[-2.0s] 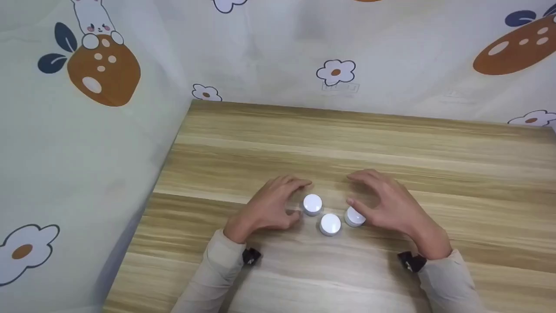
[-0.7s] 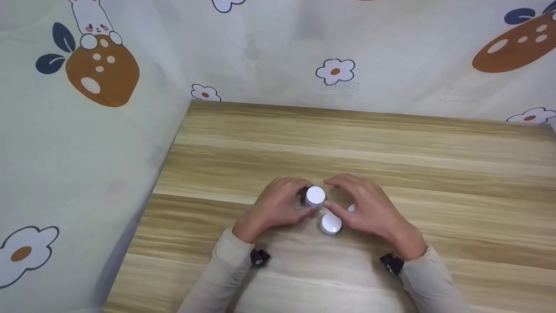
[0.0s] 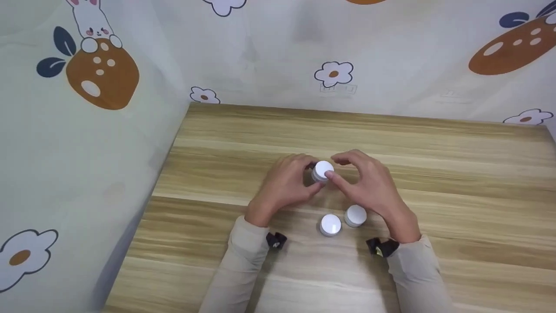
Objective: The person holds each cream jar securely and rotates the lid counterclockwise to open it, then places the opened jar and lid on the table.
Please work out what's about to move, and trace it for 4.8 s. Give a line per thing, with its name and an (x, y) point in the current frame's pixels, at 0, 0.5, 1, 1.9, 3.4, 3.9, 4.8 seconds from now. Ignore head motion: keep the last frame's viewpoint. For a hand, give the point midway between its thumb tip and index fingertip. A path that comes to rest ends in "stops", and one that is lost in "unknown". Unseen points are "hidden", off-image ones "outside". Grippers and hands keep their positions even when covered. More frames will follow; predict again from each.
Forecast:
round white jar lid: (324, 170) (331, 162) (335, 165) stops

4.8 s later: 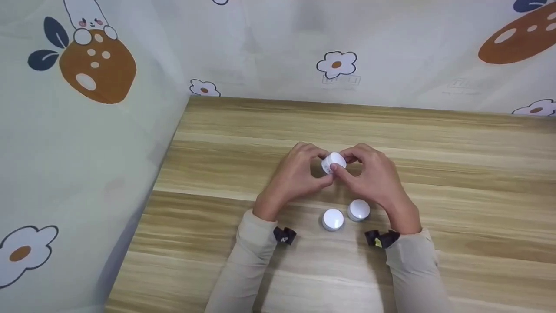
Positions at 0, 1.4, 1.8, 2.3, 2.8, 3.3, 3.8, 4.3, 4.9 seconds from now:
round white jar lid: (337, 161) (338, 160) (338, 160) (338, 159) (341, 159) (340, 159) (346, 155) (354, 157) (358, 158)
right hand: (332, 166) (335, 165) (335, 162) (333, 164) (337, 166) (334, 165) (342, 158) (350, 160) (355, 162)

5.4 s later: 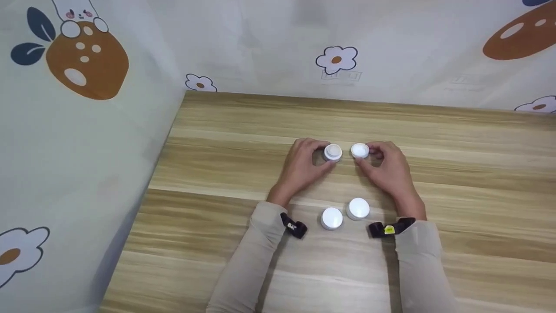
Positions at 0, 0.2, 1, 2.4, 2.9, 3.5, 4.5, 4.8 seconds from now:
small white cream jar: (331, 221) (331, 221) (331, 221) (331, 221) (331, 218) (329, 196) (333, 187) (333, 189)
round white jar lid: (332, 217) (332, 217) (332, 217) (332, 217) (332, 213) (332, 191) (339, 182) (339, 184)
left hand: (328, 156) (329, 155) (325, 155) (323, 218) (325, 220) (326, 200) (333, 191) (331, 193)
right hand: (358, 157) (358, 157) (363, 155) (327, 222) (328, 219) (326, 198) (333, 188) (331, 189)

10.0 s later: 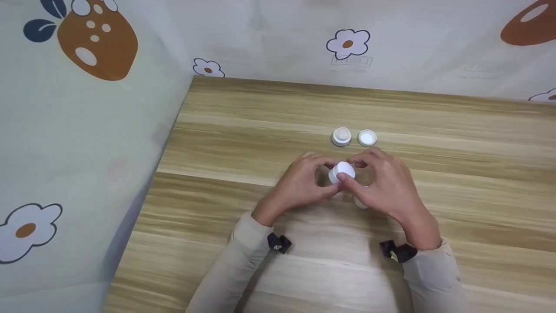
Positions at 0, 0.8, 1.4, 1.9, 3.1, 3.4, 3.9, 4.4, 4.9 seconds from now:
small white cream jar: (339, 177) (340, 177) (339, 176) (338, 176) (339, 176) (338, 175) (336, 172) (333, 168) (336, 162)
round white jar lid: (345, 170) (346, 172) (345, 171) (344, 170) (345, 171) (347, 168) (356, 162) (367, 156) (370, 159)
left hand: (337, 179) (338, 180) (338, 179) (338, 179) (338, 179) (337, 177) (335, 175) (332, 171) (333, 167)
right hand: (341, 173) (342, 177) (342, 176) (342, 175) (344, 177) (344, 174) (351, 163) (364, 160) (367, 164)

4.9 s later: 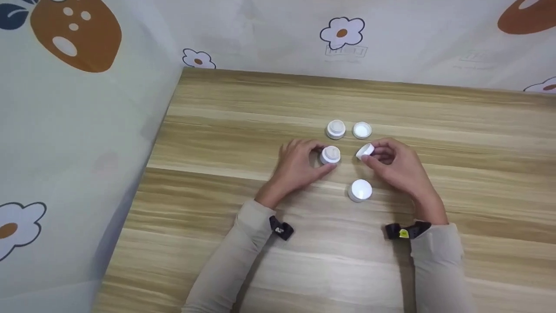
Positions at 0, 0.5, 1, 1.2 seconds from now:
small white cream jar: (330, 156) (336, 148) (336, 138) (336, 136)
round white jar lid: (365, 152) (365, 148) (363, 138) (363, 137)
left hand: (328, 160) (332, 151) (334, 142) (334, 139)
right hand: (362, 157) (364, 156) (362, 146) (362, 144)

